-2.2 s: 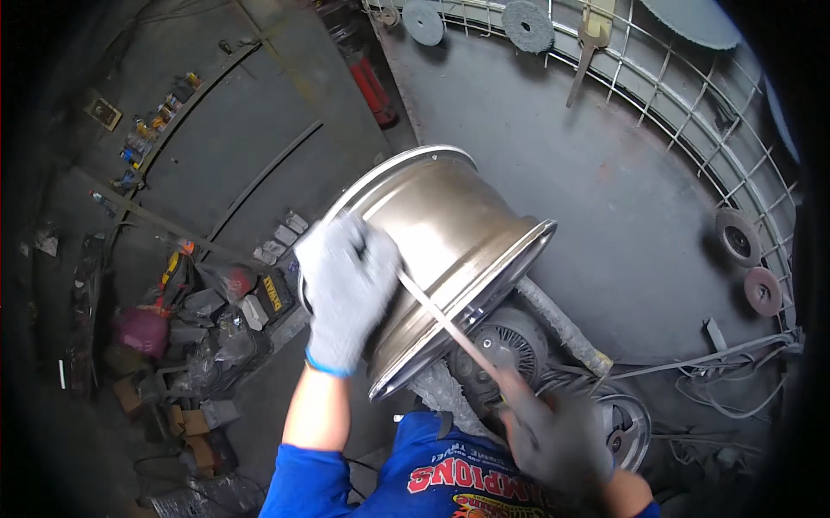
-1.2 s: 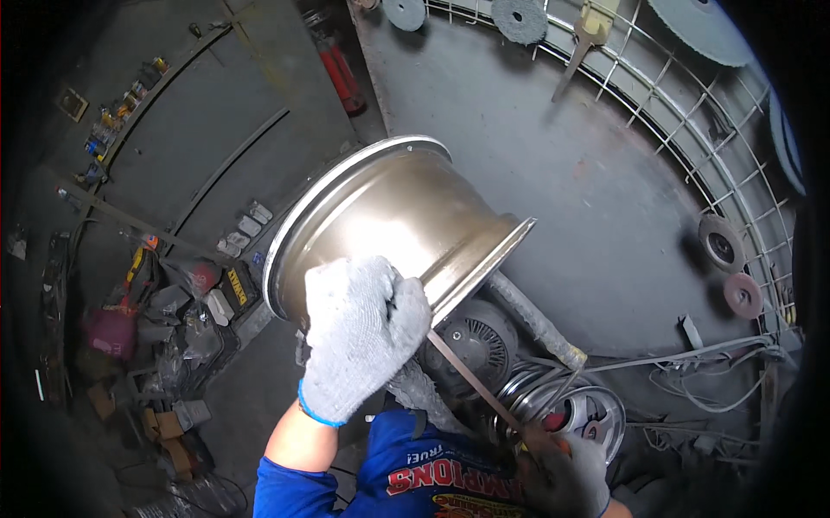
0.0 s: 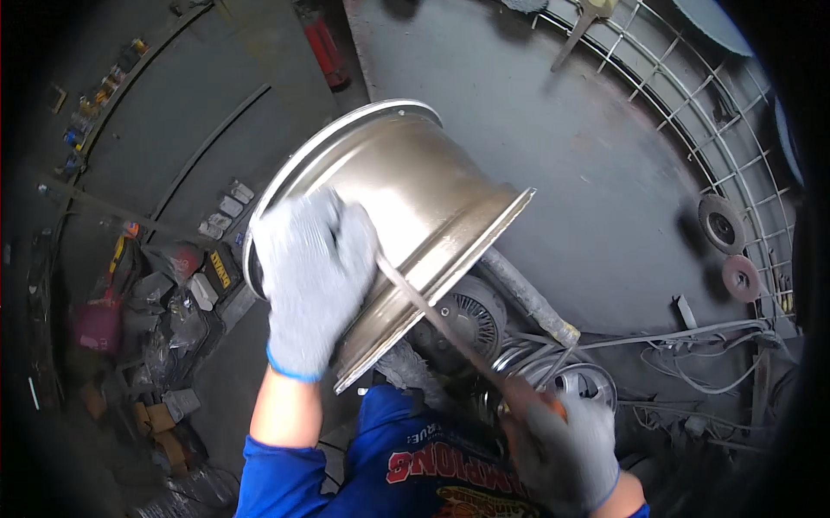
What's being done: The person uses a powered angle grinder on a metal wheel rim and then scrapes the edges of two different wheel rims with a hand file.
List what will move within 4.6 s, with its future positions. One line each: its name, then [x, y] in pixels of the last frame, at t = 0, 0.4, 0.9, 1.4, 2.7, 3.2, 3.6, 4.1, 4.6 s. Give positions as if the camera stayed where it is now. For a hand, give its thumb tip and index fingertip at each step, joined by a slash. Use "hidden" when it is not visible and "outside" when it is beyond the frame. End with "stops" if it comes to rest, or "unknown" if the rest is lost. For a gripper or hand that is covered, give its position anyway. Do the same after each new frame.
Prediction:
long metal hand file with orange handle: [454, 339] [442, 315] [456, 356] [470, 384] [455, 371] [466, 382] [472, 382] [470, 371] [448, 321]
left hand: [352, 210]/[339, 236] [341, 191]/[326, 221] [348, 229]/[332, 253] [378, 245]/[351, 264] [369, 245]/[348, 271] [379, 243]/[358, 269] [387, 244]/[362, 268] [386, 243]/[365, 263] [367, 199]/[345, 223]
right hand: [509, 425]/[513, 402] [503, 414]/[500, 389] [506, 436]/[502, 407] [515, 453]/[513, 422] [504, 451]/[506, 413] [507, 449]/[508, 410] [509, 451]/[511, 414] [518, 445]/[516, 409] [507, 420]/[506, 381]

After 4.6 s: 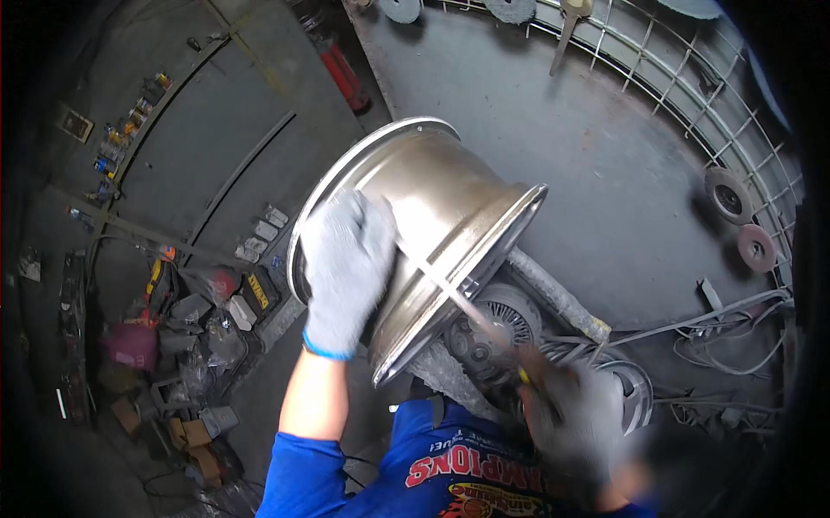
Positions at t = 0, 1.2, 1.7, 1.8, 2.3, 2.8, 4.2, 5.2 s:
long metal hand file with orange handle: [467, 307] [465, 303] [453, 285] [476, 330] [471, 311] [476, 301] [485, 348] [473, 335]
left hand: [389, 207]/[372, 229] [374, 187]/[353, 217] [371, 177]/[352, 207] [392, 207]/[370, 238] [400, 202]/[377, 227] [393, 192]/[373, 216] [399, 234]/[384, 257] [382, 228]/[369, 250]
right hand: [532, 403]/[527, 362] [510, 388]/[511, 351] [513, 388]/[513, 341] [525, 413]/[525, 368] [522, 407]/[524, 363] [523, 400]/[525, 358] [544, 433]/[544, 387] [527, 407]/[524, 363]

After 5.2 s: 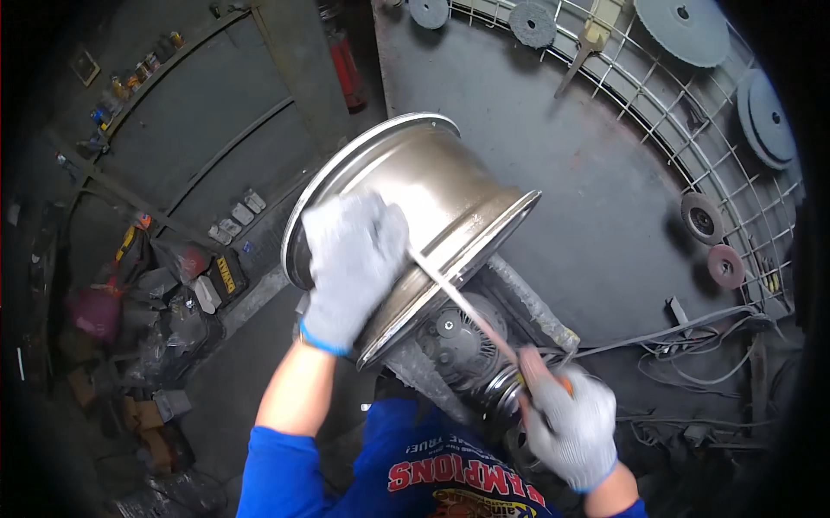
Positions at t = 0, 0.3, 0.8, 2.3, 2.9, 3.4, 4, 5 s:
long metal hand file with orange handle: [473, 315] [443, 294] [462, 316] [482, 342] [428, 284] [439, 287] [493, 346] [467, 297]
left hand: [395, 204]/[377, 223] [367, 198]/[354, 215] [384, 214]/[366, 235] [394, 229]/[376, 245] [337, 188]/[321, 214] [348, 189]/[333, 218] [405, 224]/[382, 252] [389, 193]/[362, 220]
right hand: [517, 392]/[520, 345] [502, 388]/[497, 337] [518, 402]/[520, 352] [533, 422]/[537, 381] [490, 373]/[485, 337] [505, 376]/[503, 342] [540, 420]/[540, 383] [523, 398]/[514, 361]

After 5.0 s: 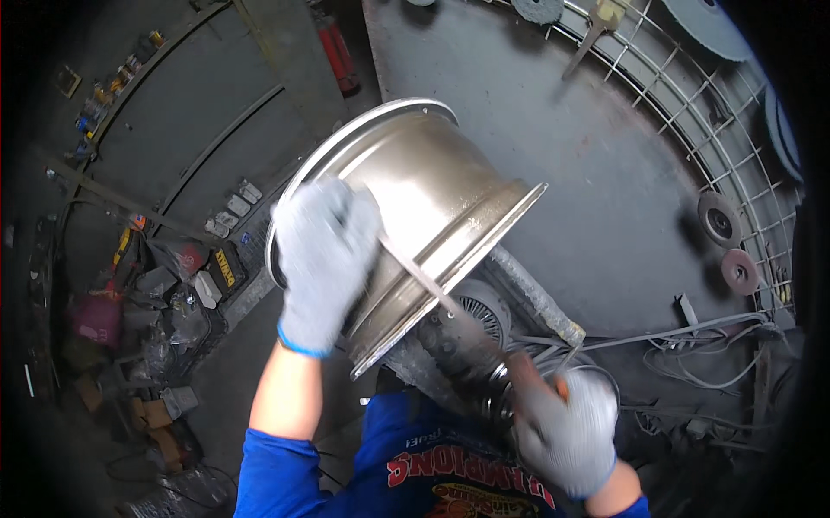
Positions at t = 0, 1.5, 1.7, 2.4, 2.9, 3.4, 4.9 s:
long metal hand file with orange handle: [456, 311] [486, 364] [434, 286] [493, 368] [482, 348] [467, 323] [464, 279]
left hand: [365, 199]/[339, 230] [405, 237]/[380, 260] [342, 176]/[330, 206] [403, 234]/[375, 260] [399, 228]/[374, 249] [377, 204]/[350, 234] [365, 162]/[338, 183]
right hand: [519, 410]/[509, 374] [534, 437]/[532, 402] [498, 382]/[487, 341] [550, 443]/[538, 408] [539, 432]/[537, 391] [534, 412]/[527, 378] [521, 368]/[513, 323]

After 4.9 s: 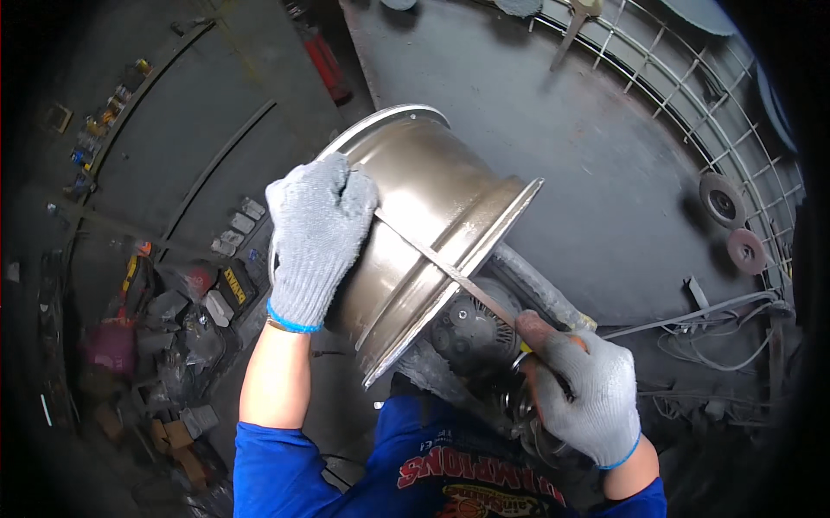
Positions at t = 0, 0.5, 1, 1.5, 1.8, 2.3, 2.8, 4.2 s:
long metal hand file with orange handle: [469, 286] [486, 346] [491, 354] [489, 362] [454, 320] [479, 363] [487, 381] [477, 349]
left hand: [361, 176]/[336, 199] [399, 214]/[368, 242] [404, 222]/[380, 247] [398, 247]/[376, 273] [355, 215]/[338, 238] [392, 236]/[373, 271] [405, 255]/[380, 288] [388, 247]/[371, 268]
right hand: [532, 370]/[522, 327] [531, 435]/[529, 405] [541, 425]/[533, 397] [542, 435]/[529, 397] [519, 407]/[505, 366] [534, 452]/[525, 409] [534, 451]/[533, 418] [540, 437]/[528, 399]

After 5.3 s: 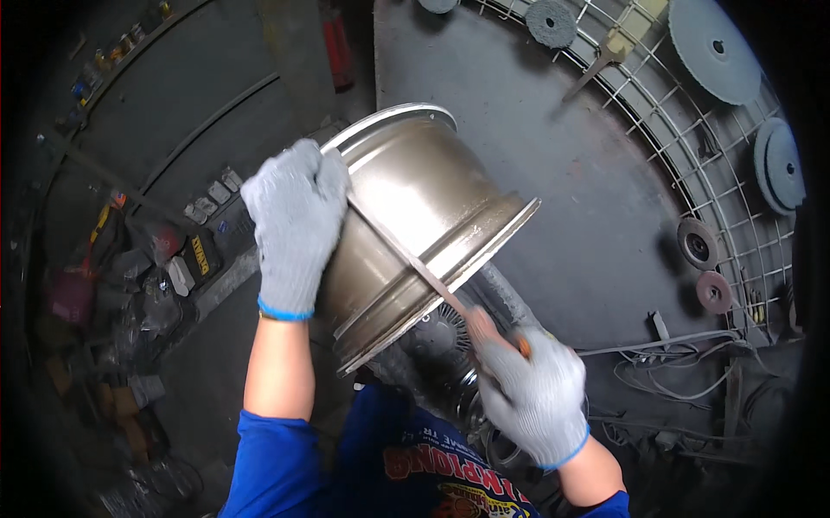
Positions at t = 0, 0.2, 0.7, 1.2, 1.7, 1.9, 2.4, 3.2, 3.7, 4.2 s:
long metal hand file with orange handle: [420, 268] [480, 364] [486, 354] [473, 329] [476, 288] [460, 272] [425, 313] [420, 305] [424, 286] [423, 292]
left hand: [342, 157]/[319, 189] [405, 239]/[381, 263] [406, 227]/[387, 244] [401, 205]/[373, 232] [409, 180]/[389, 200] [389, 160]/[367, 185] [352, 205]/[333, 229] [348, 200]/[333, 225] [343, 178]/[325, 204] [338, 188]/[318, 219]
right hand: [491, 376]/[475, 337] [530, 441]/[521, 409] [534, 439]/[529, 403] [529, 423]/[524, 387] [523, 393]/[523, 352] [512, 379]/[512, 338] [494, 414]/[481, 374] [481, 420]/[466, 375] [498, 394]/[477, 345] [501, 398]/[479, 356]

